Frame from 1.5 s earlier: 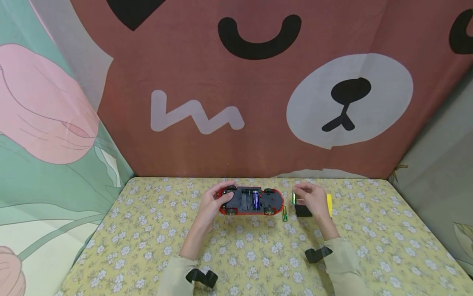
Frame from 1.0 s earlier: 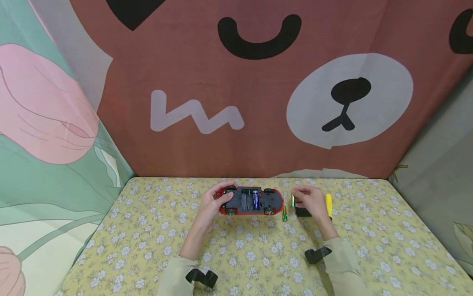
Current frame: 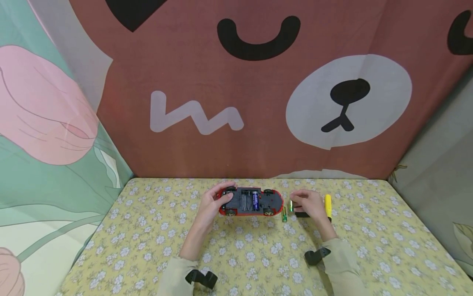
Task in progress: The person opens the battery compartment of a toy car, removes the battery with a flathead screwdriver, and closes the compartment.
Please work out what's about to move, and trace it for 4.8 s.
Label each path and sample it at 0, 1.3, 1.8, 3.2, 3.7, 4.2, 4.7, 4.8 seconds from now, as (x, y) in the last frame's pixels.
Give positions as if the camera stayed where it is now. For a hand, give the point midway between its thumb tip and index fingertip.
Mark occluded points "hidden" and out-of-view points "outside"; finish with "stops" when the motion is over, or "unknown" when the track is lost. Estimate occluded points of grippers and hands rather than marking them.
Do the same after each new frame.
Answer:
green battery: (291, 206) (289, 212) stops
right hand: (293, 196) (290, 203) (289, 205) (295, 186) (293, 182) (286, 184) (279, 188) (276, 189)

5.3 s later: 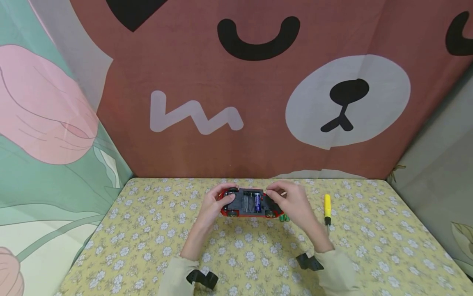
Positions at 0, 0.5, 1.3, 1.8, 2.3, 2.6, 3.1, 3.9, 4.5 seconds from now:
blue battery: (257, 201) (257, 201) (257, 203) (258, 203) (258, 202) (258, 201) (259, 201) (272, 190) (280, 187)
right hand: (268, 192) (262, 197) (259, 199) (258, 200) (258, 198) (258, 197) (258, 195) (274, 183) (282, 177)

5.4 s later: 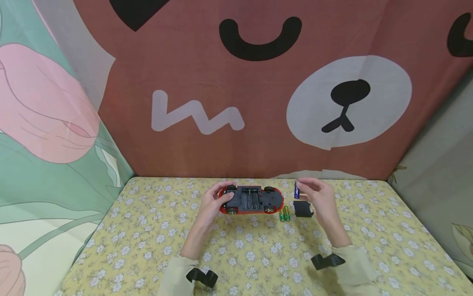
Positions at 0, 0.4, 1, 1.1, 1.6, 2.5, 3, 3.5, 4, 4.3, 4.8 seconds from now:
blue battery: (296, 190) (297, 197) (294, 205) (294, 207) (293, 211) (292, 213) stops
right hand: (299, 182) (300, 189) (297, 198) (296, 199) (295, 203) (294, 206) (294, 207) (293, 208) (294, 206) (299, 200) (309, 198)

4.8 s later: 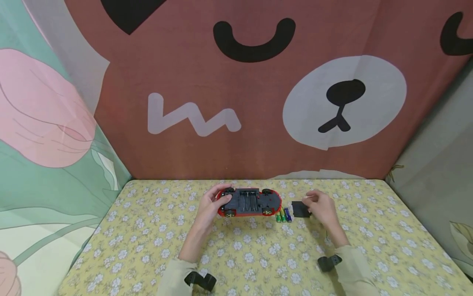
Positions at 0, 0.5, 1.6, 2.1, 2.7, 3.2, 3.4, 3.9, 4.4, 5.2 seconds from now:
black battery cover: (301, 209) (301, 209) (300, 209) (302, 205) (303, 187) (290, 178) (283, 178) (265, 186) (253, 195) (250, 199)
right hand: (307, 198) (308, 199) (307, 206) (308, 201) (310, 180) (297, 171) (290, 172) (271, 178) (259, 187) (255, 190)

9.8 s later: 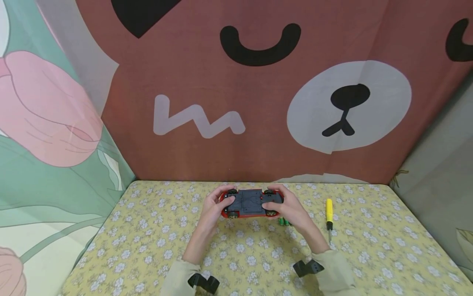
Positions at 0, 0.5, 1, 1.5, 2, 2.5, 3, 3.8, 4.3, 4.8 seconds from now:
red toy car: (251, 203) (252, 203) (253, 200) (255, 194) (251, 194) (253, 199) (252, 200) (249, 196) (252, 201) (251, 208)
left hand: (237, 192) (238, 192) (234, 189) (226, 185) (230, 185) (244, 191) (244, 194) (245, 192) (248, 195) (248, 200)
right hand: (267, 196) (267, 196) (270, 194) (273, 187) (274, 185) (276, 184) (274, 185) (267, 188) (261, 192) (258, 199)

